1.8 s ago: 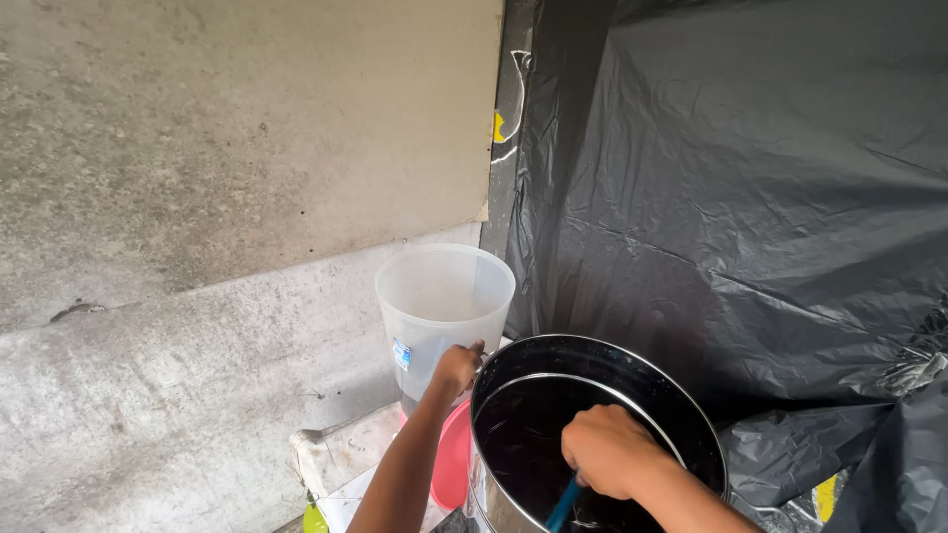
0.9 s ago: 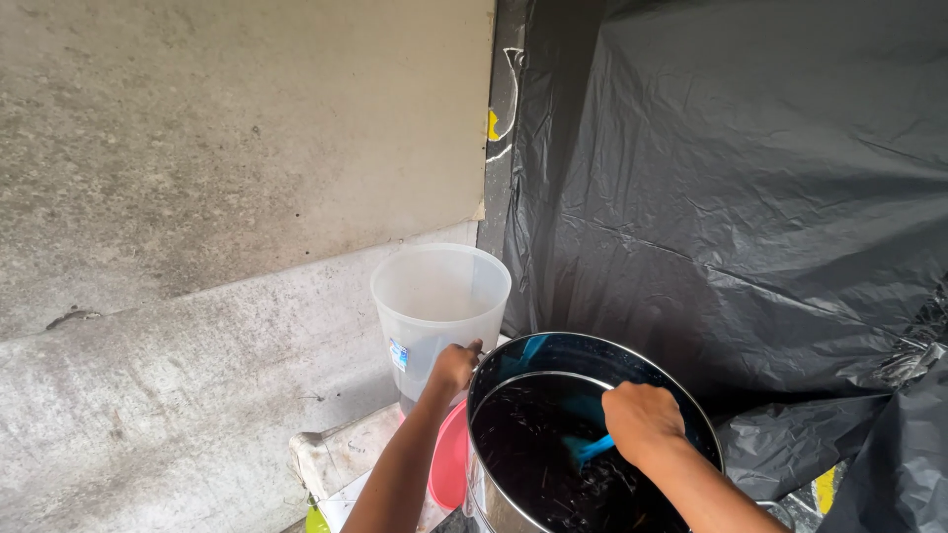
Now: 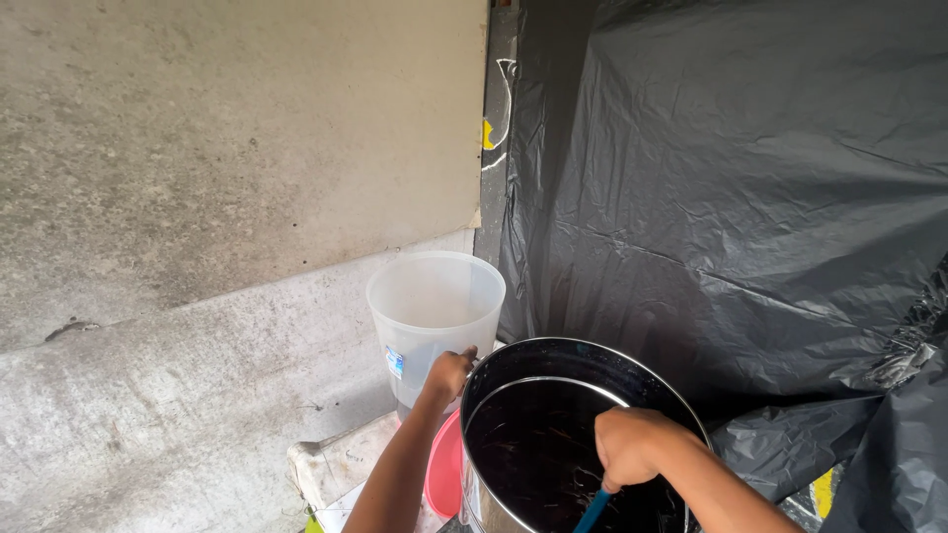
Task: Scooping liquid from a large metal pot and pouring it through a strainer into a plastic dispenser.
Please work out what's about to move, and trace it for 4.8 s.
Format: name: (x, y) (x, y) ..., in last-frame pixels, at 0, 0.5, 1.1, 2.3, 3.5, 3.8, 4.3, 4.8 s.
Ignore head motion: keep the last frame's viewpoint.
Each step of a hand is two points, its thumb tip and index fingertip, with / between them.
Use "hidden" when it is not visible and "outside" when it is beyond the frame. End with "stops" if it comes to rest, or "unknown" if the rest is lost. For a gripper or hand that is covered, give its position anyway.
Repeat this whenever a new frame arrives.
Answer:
blue plastic ladle: (591, 514) (542, 477) (594, 458) (548, 490) (624, 498) (616, 505) (548, 495) (552, 462)
right hand: (610, 494)/(616, 483) (565, 467)/(563, 456) (655, 428)/(637, 444) (573, 471)/(570, 463) (656, 460)/(648, 463) (627, 492)/(633, 479) (570, 481)/(577, 482) (585, 453)/(581, 454)

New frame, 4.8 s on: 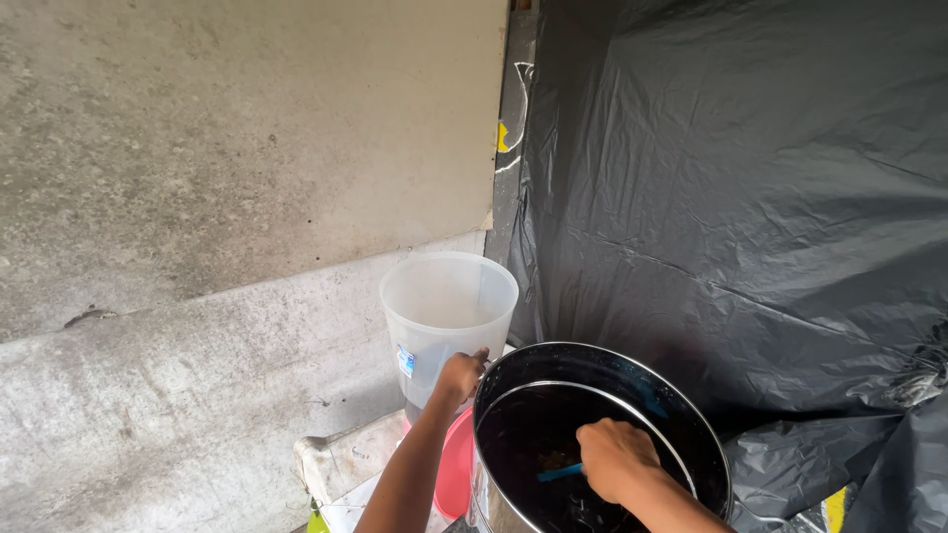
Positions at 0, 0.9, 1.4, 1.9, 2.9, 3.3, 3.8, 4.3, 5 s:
blue plastic ladle: (560, 474) (629, 518) (560, 517) (553, 481) (627, 512) (602, 517) (554, 491) (580, 467) (628, 499)
right hand: (595, 466)/(590, 467) (641, 507)/(647, 474) (582, 503)/(591, 499) (580, 468)/(596, 482) (674, 481)/(659, 473) (636, 495)/(634, 489) (589, 481)/(589, 491) (620, 461)/(614, 467) (682, 480)/(661, 466)

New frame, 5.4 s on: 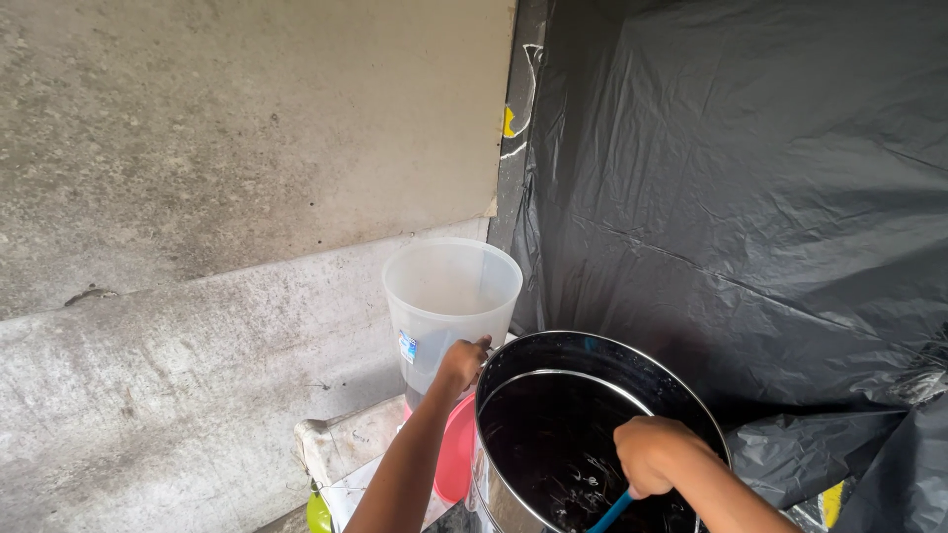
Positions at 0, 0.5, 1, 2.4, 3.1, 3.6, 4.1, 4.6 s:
blue plastic ladle: (610, 514) (557, 499) (566, 461) (569, 510) (581, 461) (621, 479) (611, 511) (555, 493)
right hand: (637, 497)/(644, 481) (590, 489)/(593, 495) (625, 452)/(609, 469) (591, 494)/(601, 497) (612, 457)/(625, 458) (673, 457)/(654, 458) (630, 494)/(638, 470) (589, 477)/(586, 478)

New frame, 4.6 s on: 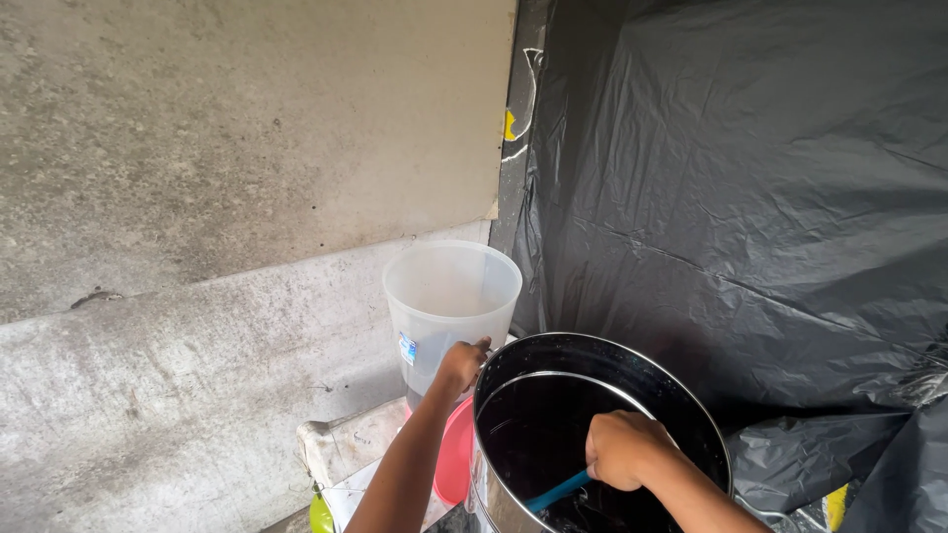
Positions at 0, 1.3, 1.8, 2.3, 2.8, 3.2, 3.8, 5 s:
blue plastic ladle: (558, 492) (636, 507) (587, 518) (556, 474) (603, 459) (628, 490) (595, 521) (605, 466)
left hand: (488, 346)/(493, 352) (490, 338)/(488, 366) (491, 344)/(492, 363) (490, 355)/(496, 357) (496, 349)/(495, 360) (495, 346)/(496, 361) (493, 340)/(491, 371) (493, 340)/(489, 369)
right hand: (592, 475)/(589, 476) (680, 475)/(667, 468) (610, 495)/(605, 488) (586, 463)/(606, 476) (662, 438)/(642, 450) (674, 452)/(656, 459) (618, 507)/(616, 497) (668, 448)/(650, 452)

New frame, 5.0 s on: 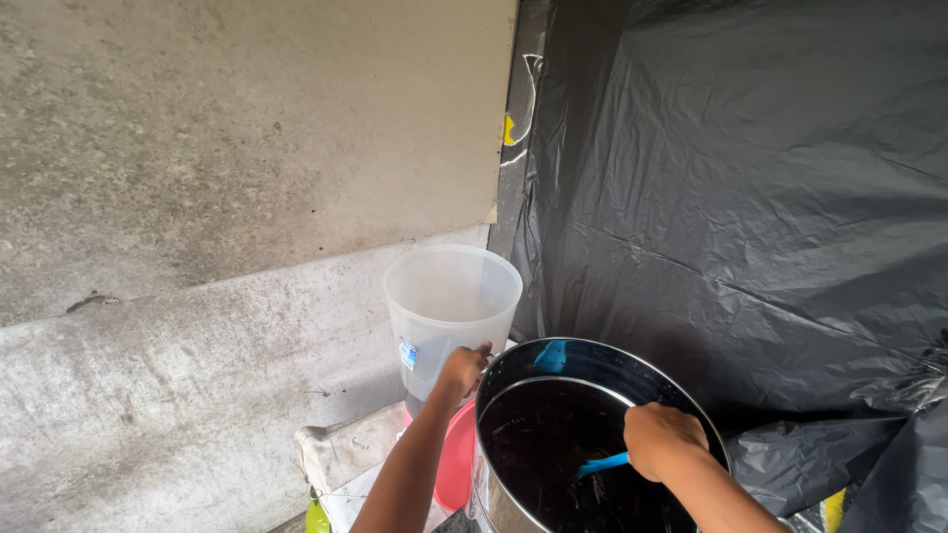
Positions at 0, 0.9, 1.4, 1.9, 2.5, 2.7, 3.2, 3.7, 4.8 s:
blue plastic ladle: (601, 465) (607, 515) (571, 491) (580, 457) (622, 491) (630, 511) (604, 521) (573, 506) (618, 474)
right hand: (664, 446)/(646, 451) (627, 504)/(638, 480) (599, 476)/(618, 477) (604, 452)/(621, 452) (666, 466)/(648, 466) (665, 476)/(649, 474) (609, 505)/(621, 492) (593, 483)/(606, 479) (643, 458)/(647, 456)

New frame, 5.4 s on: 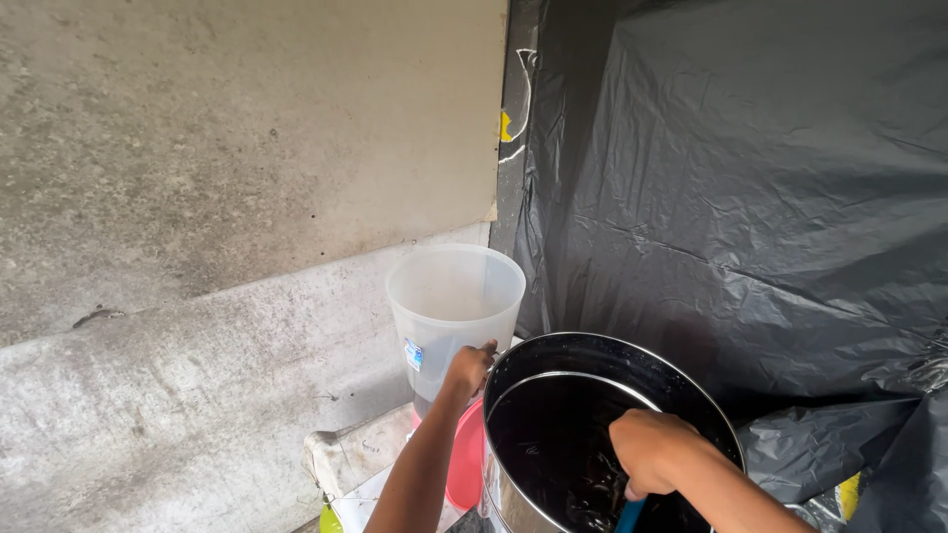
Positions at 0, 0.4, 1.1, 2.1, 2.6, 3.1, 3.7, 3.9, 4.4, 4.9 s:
blue plastic ladle: (630, 517) (581, 505) (588, 448) (621, 517) (574, 486) (441, 349) (634, 343) (675, 263) (579, 414) (597, 402)
left hand: (496, 338)/(494, 365) (498, 339)/(497, 364) (500, 340)/(498, 368) (501, 342)/(498, 370) (491, 344)/(489, 368) (416, 278)/(411, 287) (489, 279)/(480, 277) (507, 304)/(499, 305) (500, 313)/(495, 306) (525, 384)/(529, 365)
right hand: (636, 502)/(641, 479) (600, 484)/(626, 476) (619, 443)/(639, 439) (636, 499)/(635, 472) (603, 453)/(594, 452) (397, 273)/(407, 265) (581, 285)/(595, 280) (651, 268)/(644, 267) (602, 358)/(614, 360) (638, 504)/(624, 470)

